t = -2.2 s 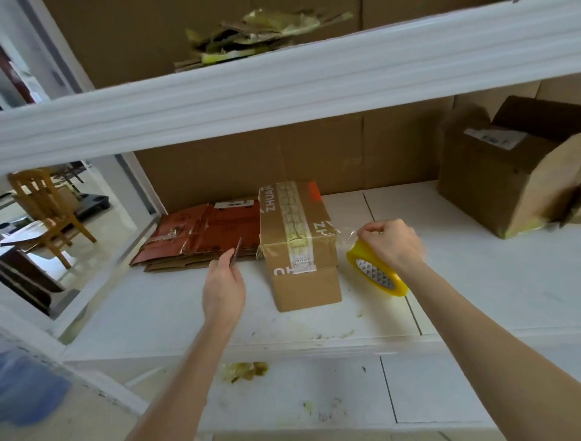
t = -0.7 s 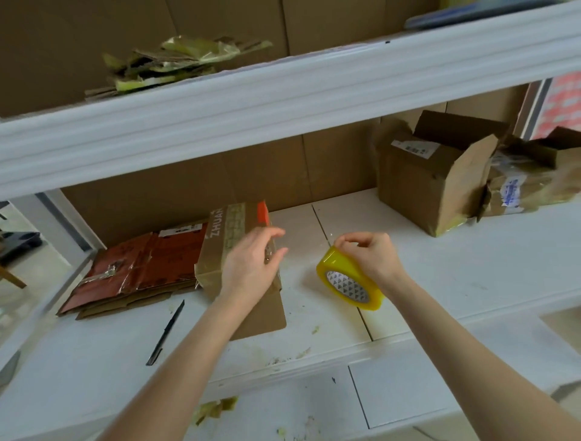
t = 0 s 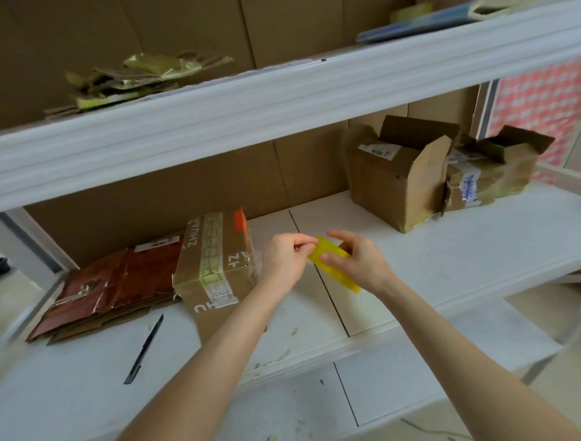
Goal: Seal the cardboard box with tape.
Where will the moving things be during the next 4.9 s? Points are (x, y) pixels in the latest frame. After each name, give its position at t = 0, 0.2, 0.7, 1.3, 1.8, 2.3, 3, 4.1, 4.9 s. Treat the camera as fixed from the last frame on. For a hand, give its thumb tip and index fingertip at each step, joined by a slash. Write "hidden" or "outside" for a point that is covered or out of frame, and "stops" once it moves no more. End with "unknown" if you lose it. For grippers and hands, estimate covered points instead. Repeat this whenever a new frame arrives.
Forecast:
brown ZHUAN cardboard box: (215, 268) (215, 268) (215, 268) (206, 274) (226, 285) (225, 279) (231, 283) (235, 281) (234, 271)
yellow tape roll: (332, 264) (338, 261) (351, 263) (344, 276) stops
left hand: (309, 243)/(317, 238) (318, 240)/(321, 239) (275, 255)/(280, 253) (184, 282)/(190, 271) (197, 299)/(201, 287) (187, 305)/(171, 285) (216, 305)/(192, 287) (221, 292)/(201, 277) (230, 275)/(205, 275)
right hand: (320, 254)/(325, 230) (324, 251)/(327, 229) (327, 276)/(324, 256) (240, 263)/(254, 259) (270, 274)/(272, 283) (295, 267)/(291, 261) (241, 299)/(266, 269) (238, 291)/(271, 276) (235, 269)/(271, 275)

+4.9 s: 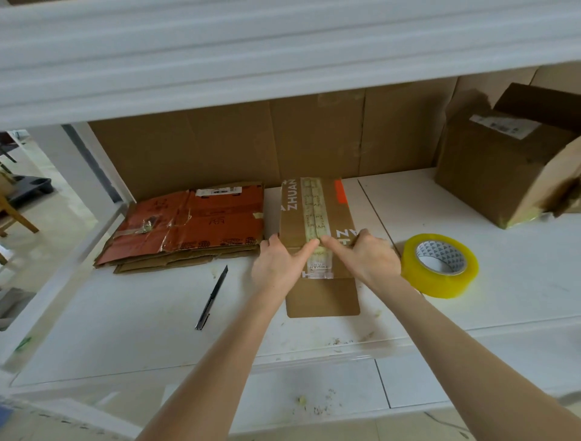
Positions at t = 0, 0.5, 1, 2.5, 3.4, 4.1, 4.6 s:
brown ZHUAN cardboard box: (317, 236) (318, 241) (322, 220) (332, 219) (331, 244) (334, 245) (347, 244)
yellow tape roll: (439, 265) (439, 265) (439, 265) (439, 265) (439, 265) (445, 262) (419, 230)
left hand: (315, 240)/(279, 234) (289, 241)/(285, 242) (312, 241)/(304, 234) (279, 182)/(264, 161) (311, 254)/(286, 223) (330, 264)/(353, 236) (361, 229)/(347, 202)
right hand: (323, 234)/(357, 248) (357, 233)/(358, 259) (366, 202)/(362, 198) (378, 206)/(393, 194) (348, 238)/(363, 227) (402, 262)/(414, 246) (412, 227)/(418, 212)

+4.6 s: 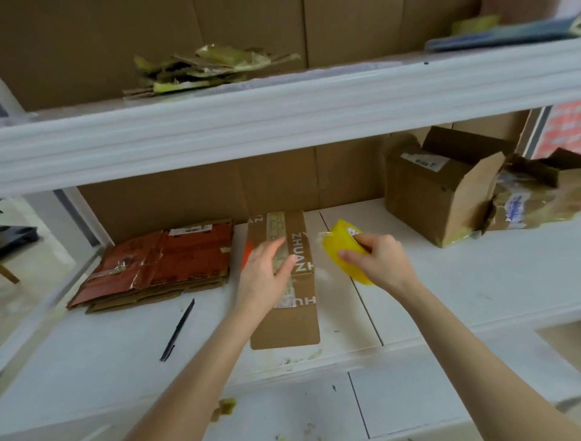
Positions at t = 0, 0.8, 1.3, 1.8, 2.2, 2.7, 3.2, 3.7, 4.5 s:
yellow tape roll: (349, 252) (308, 269) (312, 318) (303, 335) (311, 321) (331, 283) (353, 312) (350, 309) (328, 264)
left hand: (296, 255)/(286, 232) (240, 222)/(244, 230) (203, 250)/(210, 253) (205, 242)/(210, 243) (208, 240)/(211, 240) (216, 274)/(217, 272) (242, 262)/(244, 260) (226, 267)/(228, 266) (226, 275)/(232, 275)
right hand: (338, 250)/(347, 237) (320, 251)/(315, 254) (319, 282)/(320, 298) (292, 279)/(308, 304) (300, 287)/(316, 299) (316, 269)/(339, 269) (344, 293)/(352, 307) (336, 291)/(344, 294) (320, 256)/(334, 247)

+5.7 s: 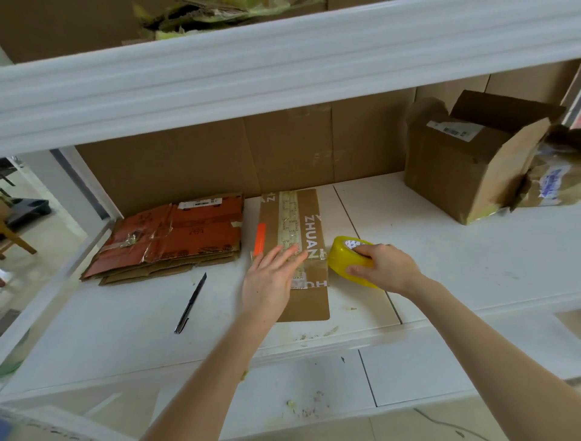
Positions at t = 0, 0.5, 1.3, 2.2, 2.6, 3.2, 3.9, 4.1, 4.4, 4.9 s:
brown ZHUAN cardboard box: (292, 247) (291, 247) (288, 234) stops
yellow tape roll: (354, 260) (363, 255) (362, 254) (384, 256) (389, 259) (380, 257) (352, 251) (362, 251) (387, 251) (389, 251)
black utility knife: (191, 304) (191, 304) (224, 253) (341, 251) (346, 251) (305, 236) (194, 304) stops
left hand: (289, 276)/(303, 250) (289, 267)/(299, 241) (214, 275)/(215, 263) (322, 268)/(331, 253) (325, 267)/(331, 255) (294, 244)/(295, 225) (270, 243)/(271, 230) (350, 227)/(342, 221) (363, 221)/(363, 229) (363, 218)/(352, 194)
right hand: (346, 264)/(351, 243) (353, 247)/(355, 236) (350, 242)/(346, 231) (353, 232)/(348, 236) (356, 235)/(351, 240) (367, 221)/(363, 225) (354, 222)/(351, 225) (359, 222)/(358, 224) (372, 221)/(371, 217) (375, 227)/(374, 213)

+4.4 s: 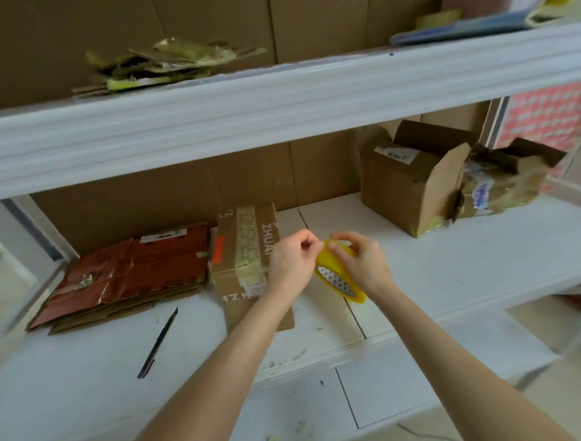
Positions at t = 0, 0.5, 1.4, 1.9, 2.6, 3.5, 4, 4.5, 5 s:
brown ZHUAN cardboard box: (245, 259) (245, 259) (245, 259) (245, 259) (253, 291) (253, 294) (249, 287) stops
yellow tape roll: (340, 271) (338, 271) (329, 260) (355, 274) (355, 281) stops
left hand: (320, 244)/(319, 251) (320, 240)/(308, 218) (313, 246)/(312, 253) (205, 279)/(202, 262) (236, 307)/(221, 286) (213, 305)/(223, 305) (240, 287)/(218, 280) (235, 287)/(218, 282) (220, 309)/(220, 293)
right hand: (328, 243)/(328, 238) (332, 248)/(331, 234) (320, 247)/(320, 231) (330, 280)/(327, 266) (277, 297)/(287, 274) (295, 279)/(290, 297) (259, 281)/(284, 302) (260, 282)/(290, 281) (288, 291)/(288, 272)

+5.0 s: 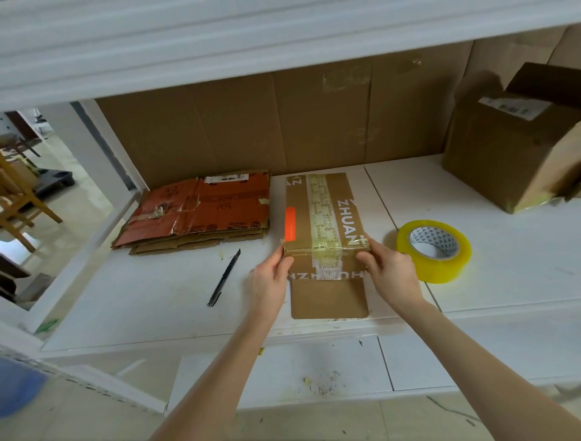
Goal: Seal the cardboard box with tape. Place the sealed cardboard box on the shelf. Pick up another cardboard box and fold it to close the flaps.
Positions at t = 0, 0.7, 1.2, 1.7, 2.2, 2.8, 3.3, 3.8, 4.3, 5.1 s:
brown ZHUAN cardboard box: (324, 239) (321, 233) (323, 216) (410, 150) (447, 147) (441, 157) (442, 172) (447, 170) stops
left hand: (286, 257)/(286, 241) (303, 257)/(294, 248) (283, 204)/(282, 209) (388, 134)/(379, 123) (438, 153)/(418, 128) (449, 157)/(436, 132) (456, 180)/(443, 172) (414, 206)/(399, 174) (300, 216)/(287, 188) (238, 265)/(227, 260)
right hand: (359, 250)/(360, 230) (347, 244)/(355, 245) (360, 213)/(349, 225) (469, 135)/(460, 131) outside/(524, 129) (531, 163)/(518, 144) (504, 204)/(506, 195) (454, 194)/(450, 173) (314, 206)/(315, 184) (240, 218)/(244, 204)

